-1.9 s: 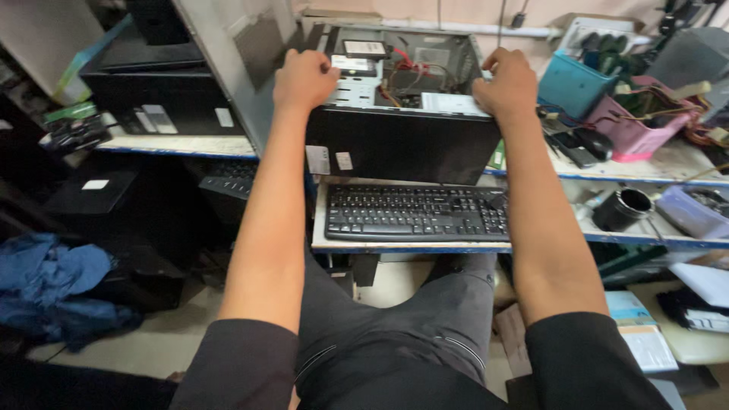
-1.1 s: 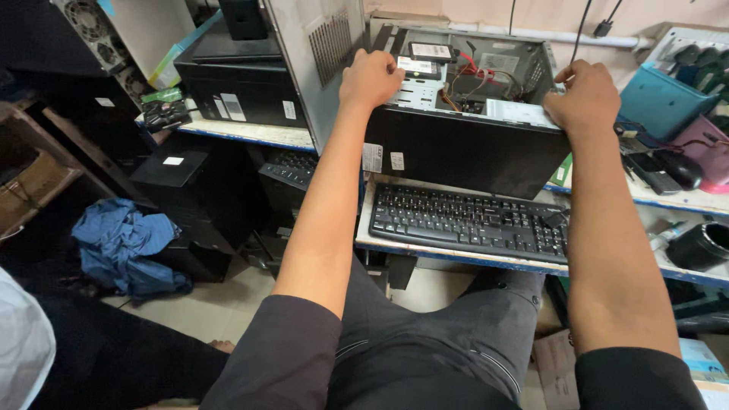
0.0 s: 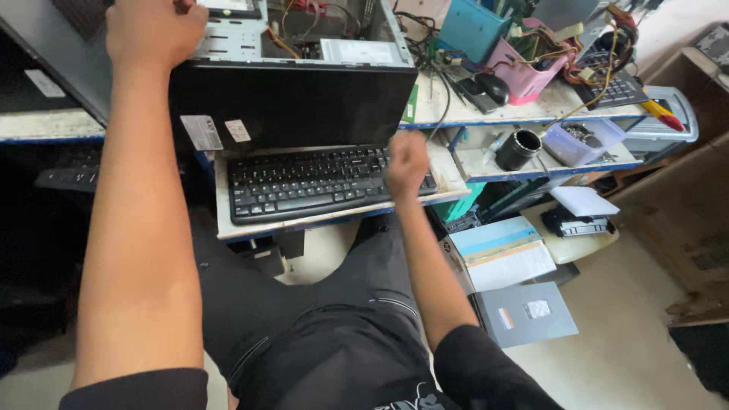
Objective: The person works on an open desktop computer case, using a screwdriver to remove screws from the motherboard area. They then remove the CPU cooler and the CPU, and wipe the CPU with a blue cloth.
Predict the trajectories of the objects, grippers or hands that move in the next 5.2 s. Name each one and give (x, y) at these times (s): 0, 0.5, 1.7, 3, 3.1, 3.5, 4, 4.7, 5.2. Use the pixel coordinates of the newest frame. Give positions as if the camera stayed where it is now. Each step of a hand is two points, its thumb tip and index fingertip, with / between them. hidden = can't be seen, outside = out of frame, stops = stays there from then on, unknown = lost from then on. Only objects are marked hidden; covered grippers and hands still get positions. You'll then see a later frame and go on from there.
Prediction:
left hand: (196, 11)/(184, 8) (197, 13)/(186, 9) (198, 7)/(188, 8) (172, 22)/outside (171, 22)/outside (172, 19)/outside (174, 19)/outside (179, 25)/outside (189, 28)/outside
right hand: (398, 133)/(396, 146) (357, 186)/(373, 168) (361, 189)/(366, 175) stops

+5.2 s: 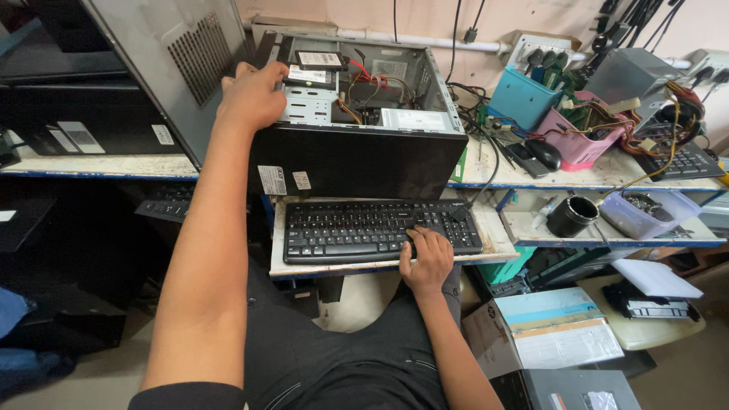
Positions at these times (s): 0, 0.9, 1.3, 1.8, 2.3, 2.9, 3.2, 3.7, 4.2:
left hand: (277, 97)/(285, 71) (275, 99)/(283, 70) (283, 90)/(281, 70) (292, 100)/(282, 86) (272, 118)/(282, 103) (262, 125)/(275, 113) (258, 128)/(273, 116) (269, 120)/(279, 106) (282, 108)/(283, 98)
right hand: (407, 243)/(410, 231) (406, 243)/(409, 231) (407, 243)/(410, 231) (406, 243)/(409, 231) (408, 242)/(413, 232) (495, 208)/(499, 207) (481, 210)/(490, 208) (474, 208)/(489, 201) (447, 214)/(453, 212)

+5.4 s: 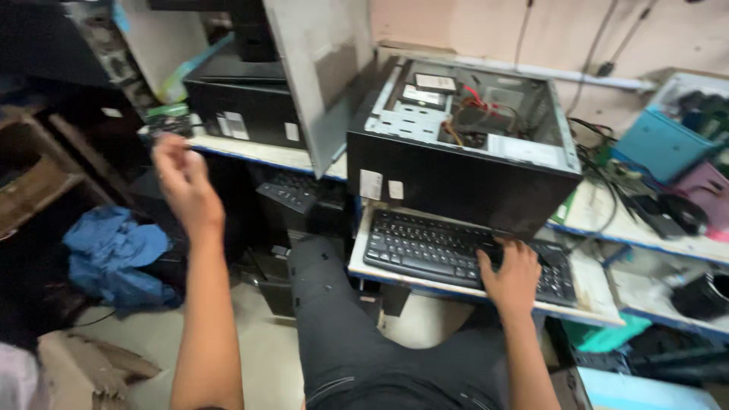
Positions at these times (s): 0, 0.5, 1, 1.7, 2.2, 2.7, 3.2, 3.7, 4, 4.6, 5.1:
yellow-handled screwdriver: hidden hidden hidden hidden hidden hidden hidden hidden (185, 283) (234, 273) (368, 177)
left hand: (194, 152)/(183, 139) (417, 236)/(404, 210) (412, 243)/(402, 226) (409, 243)/(401, 229) (413, 247)/(409, 230) (244, 223)/(228, 215) (198, 223)/(164, 219) (190, 212)/(153, 216) (175, 232)/(172, 246) (212, 244)/(232, 254) (366, 192)/(370, 203)
right hand: (481, 255)/(501, 240) (482, 254)/(493, 247) (484, 253)/(493, 248) (486, 254)/(495, 249) (486, 259)/(495, 253) (490, 257)/(498, 259) (486, 254)/(495, 257) (485, 254)/(492, 257) (484, 255)/(493, 256) (484, 254)/(491, 252) (501, 230)/(500, 216)

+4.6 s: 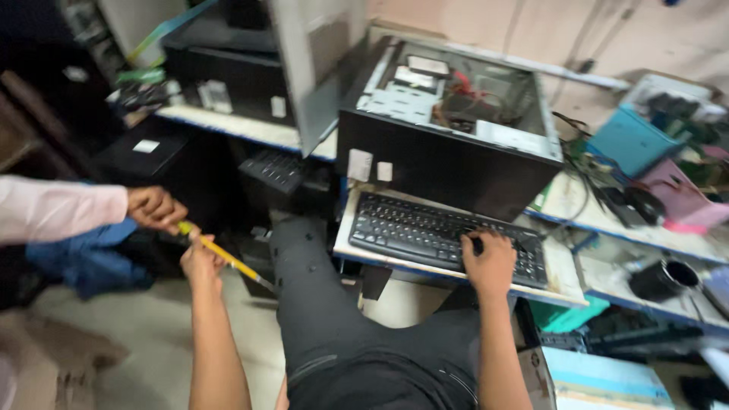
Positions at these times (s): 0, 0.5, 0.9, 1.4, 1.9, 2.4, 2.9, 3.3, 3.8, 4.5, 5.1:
yellow-handled screwdriver: (216, 251) (355, 164) (565, 33) outside (544, 19) (550, 27) (553, 30) (564, 25) (560, 27) stops
left hand: (191, 221)/(212, 232) (360, 170)/(363, 181) (569, 45)/(555, 68) (565, 3)/(561, 6) (528, 69)/(528, 70) (531, 75)/(534, 76) (532, 77)/(533, 77) (540, 70)/(543, 68) (535, 74)/(538, 74) (536, 72)/(539, 72) (540, 78)/(531, 74)
right hand: (465, 238)/(472, 237) (489, 212)/(487, 200) outside outside outside outside outside outside outside outside outside

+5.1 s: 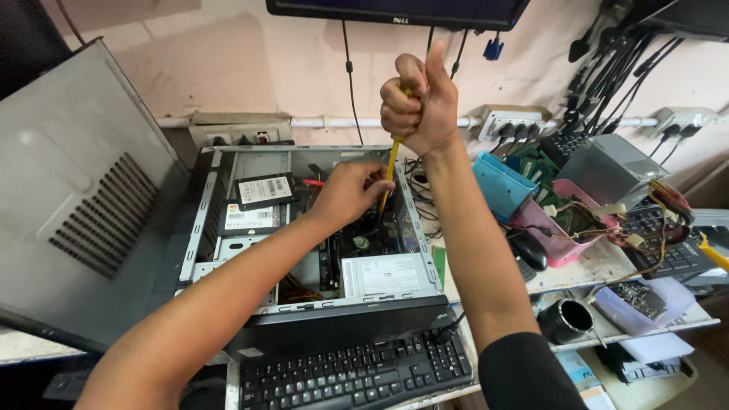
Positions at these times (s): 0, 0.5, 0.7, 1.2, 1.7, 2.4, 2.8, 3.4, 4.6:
left hand: (393, 184)/(384, 176) (396, 186)/(395, 185) (395, 179)/(396, 177) (400, 180)/(399, 176) (402, 184)/(402, 177) (403, 186)/(403, 177) (405, 184)/(409, 176) (399, 183)/(396, 176) (402, 188)/(399, 184)
right hand: (435, 44)/(421, 95) (442, 49)/(419, 94) (414, 39)/(404, 81) (434, 36)/(425, 88) (429, 57)/(412, 100) (443, 54)/(435, 100) (439, 40)/(429, 94) (416, 42)/(413, 91) (422, 52)/(410, 90)

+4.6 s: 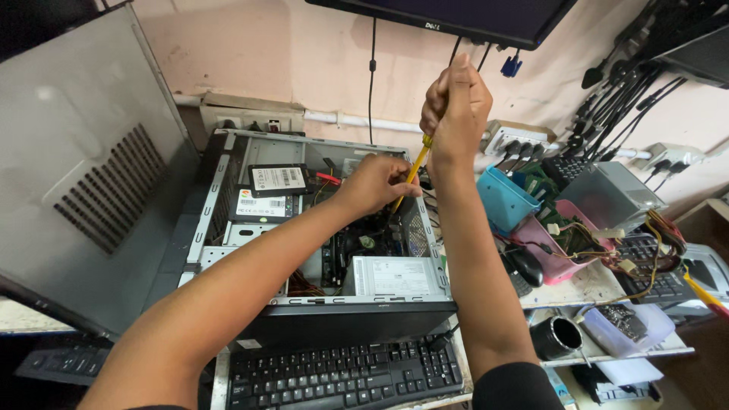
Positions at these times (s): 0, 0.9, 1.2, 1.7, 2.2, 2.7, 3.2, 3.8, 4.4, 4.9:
yellow-handled screwdriver: (425, 148) (419, 151) (421, 145) (427, 145) (425, 151) (425, 150) (425, 151) (423, 146) (376, 143) (380, 143)
left hand: (416, 191)/(413, 187) (418, 193)/(422, 184) (410, 193)/(411, 187) (411, 190)/(405, 182) (418, 189)/(419, 183) (416, 191)/(419, 182) (419, 191)/(421, 184) (412, 190)/(413, 184) (370, 185)/(362, 178) (371, 185)/(367, 178)
right hand: (463, 58)/(444, 95) (460, 58)/(446, 104) (460, 59)/(435, 89) (472, 58)/(450, 96) (465, 68)/(443, 103) (477, 65)/(451, 102) (473, 60)/(450, 102) (465, 57)/(449, 102) (416, 48)/(394, 79) (423, 54)/(400, 82)

